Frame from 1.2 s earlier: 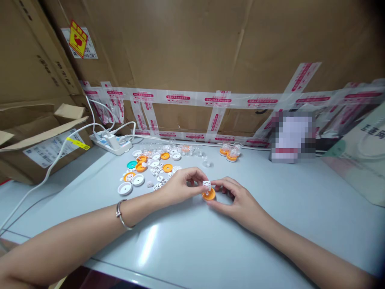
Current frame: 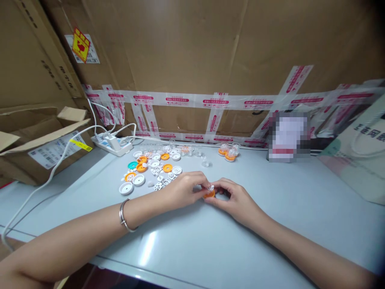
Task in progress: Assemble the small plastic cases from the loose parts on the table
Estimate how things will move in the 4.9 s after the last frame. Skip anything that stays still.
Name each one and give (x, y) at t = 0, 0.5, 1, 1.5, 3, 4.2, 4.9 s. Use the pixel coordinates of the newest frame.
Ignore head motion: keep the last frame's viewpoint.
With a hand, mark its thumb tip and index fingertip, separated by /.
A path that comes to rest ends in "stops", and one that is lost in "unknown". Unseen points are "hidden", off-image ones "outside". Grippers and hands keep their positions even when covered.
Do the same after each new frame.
white block with black dots: (211, 189) (208, 188) (208, 188) (208, 188) (208, 188) (213, 173) (208, 171)
orange round case base: (209, 194) (208, 193) (207, 193) (208, 195) (207, 193) (214, 181) (210, 180)
clear plastic cap: hidden hidden (181, 148) (210, 183) (206, 183) (213, 169) (207, 167)
left hand: (209, 192)/(210, 193) (201, 180)/(200, 173) (184, 151)/(184, 146) (210, 188)/(218, 177) (207, 190)/(207, 185) (210, 184)/(211, 161) (211, 179)/(214, 176)
right hand: (206, 197)/(206, 192) (206, 197)/(206, 191) (208, 199)/(206, 190) (207, 198)/(207, 193) (205, 199)/(204, 192) (215, 183)/(205, 177) (212, 183)/(210, 176)

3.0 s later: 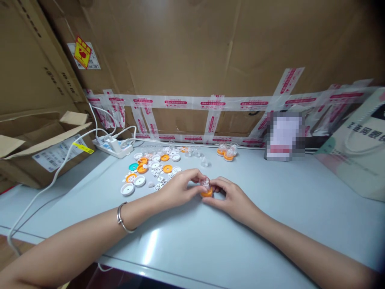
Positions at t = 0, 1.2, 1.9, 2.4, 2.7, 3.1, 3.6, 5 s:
white block with black dots: (206, 186) (211, 172) (206, 171) (207, 173) (206, 172) (203, 173) (208, 176) (239, 154)
orange round case base: (206, 193) (212, 180) (208, 179) (210, 183) (209, 181) (207, 180) (212, 181) (238, 158)
clear plastic cap: (205, 182) (211, 168) (205, 167) (206, 169) (205, 167) (202, 170) (206, 173) (240, 152)
left hand: (206, 189)/(206, 184) (208, 183)/(209, 161) (209, 178)/(212, 176) (210, 182)/(218, 178) (210, 180)/(215, 175) (202, 173)/(206, 162) (204, 182)/(207, 160) (207, 199)/(216, 195)
right hand: (204, 198)/(204, 191) (213, 182)/(203, 176) (210, 182)/(208, 175) (215, 183)/(206, 178) (214, 180)/(207, 173) (212, 179)/(205, 175) (210, 184)/(211, 175) (247, 153)/(252, 148)

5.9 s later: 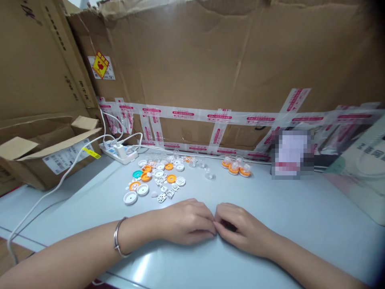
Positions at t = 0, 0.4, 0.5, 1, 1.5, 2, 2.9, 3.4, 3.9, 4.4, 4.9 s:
small white round insert: hidden hidden hidden hidden hidden (163, 177) (212, 208) (210, 206) (212, 210) (212, 210) (210, 212)
white round case base: (143, 189) (143, 189) (143, 189) (143, 189) (143, 189) (143, 189) (143, 189) (143, 189) (142, 188) (146, 182) (194, 197)
left hand: (212, 237)/(213, 236) (174, 165)/(177, 169) (171, 168)/(174, 171) (182, 184)/(182, 180) (174, 168)/(176, 168) (162, 184)/(166, 185) (209, 207)/(210, 208) (205, 202)/(207, 201) (139, 194)/(145, 186) (146, 187)/(151, 181) (188, 204)/(200, 194)
right hand: (217, 223)/(221, 232) (217, 223)/(221, 232) (217, 222)/(221, 231) (215, 221)/(220, 230) (216, 221)/(219, 230) (216, 221)/(219, 229) (213, 213)/(211, 208) (213, 211)/(211, 211) (216, 212)/(213, 211) (215, 212)/(212, 211) (213, 216)/(210, 211)

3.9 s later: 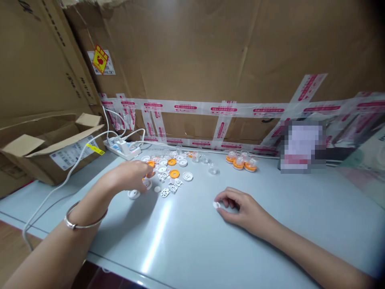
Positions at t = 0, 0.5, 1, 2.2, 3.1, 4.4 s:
white round case base: (146, 183) (150, 177) (198, 192) (194, 188) (192, 184) (192, 184)
left hand: (143, 189)/(149, 181) (149, 182)/(155, 176) (192, 199)/(204, 189) (194, 192)/(195, 182) (143, 167)/(144, 168) (141, 171)/(141, 167)

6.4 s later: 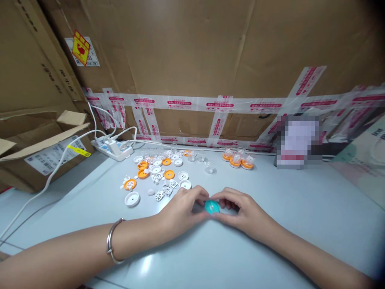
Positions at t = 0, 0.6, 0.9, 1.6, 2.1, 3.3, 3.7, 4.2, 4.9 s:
tiny white round piece: hidden hidden hidden hidden hidden (205, 205) (186, 204) stops
left hand: (214, 216)/(210, 204) (159, 176)/(161, 180) (163, 177)/(164, 178) (166, 177)/(165, 179) (160, 182)/(163, 180) (203, 210)/(205, 205) (183, 209)/(188, 206) (127, 167)/(127, 167) (127, 169)/(125, 171)

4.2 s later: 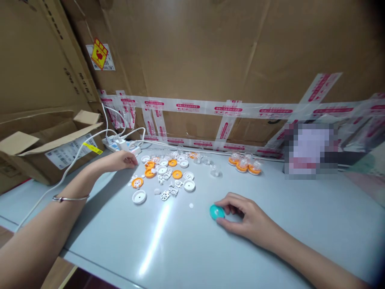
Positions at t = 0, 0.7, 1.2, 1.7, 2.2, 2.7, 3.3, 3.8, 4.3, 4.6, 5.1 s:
tiny white peg: hidden (135, 168) (215, 208) (218, 208) (217, 209) (217, 210) (216, 210) (216, 210) (216, 209) stops
left hand: (135, 166)/(134, 166) (135, 168)/(132, 169) (212, 210)/(216, 213) (215, 207)/(217, 210) (217, 213)/(218, 212) (205, 217)/(218, 215) (204, 218)/(219, 212) (203, 217)/(220, 214) (206, 221)/(220, 213) (193, 208)/(199, 200) (191, 204)/(194, 206)
right hand: (220, 219)/(216, 212) (221, 219)/(216, 211) (220, 221)/(217, 214) (220, 220)/(219, 214) (220, 220)/(220, 215) (220, 218)/(213, 206) (221, 218)/(215, 210) (221, 218)/(215, 213) (221, 218)/(214, 214) (220, 215)/(216, 208) (217, 217)/(212, 199)

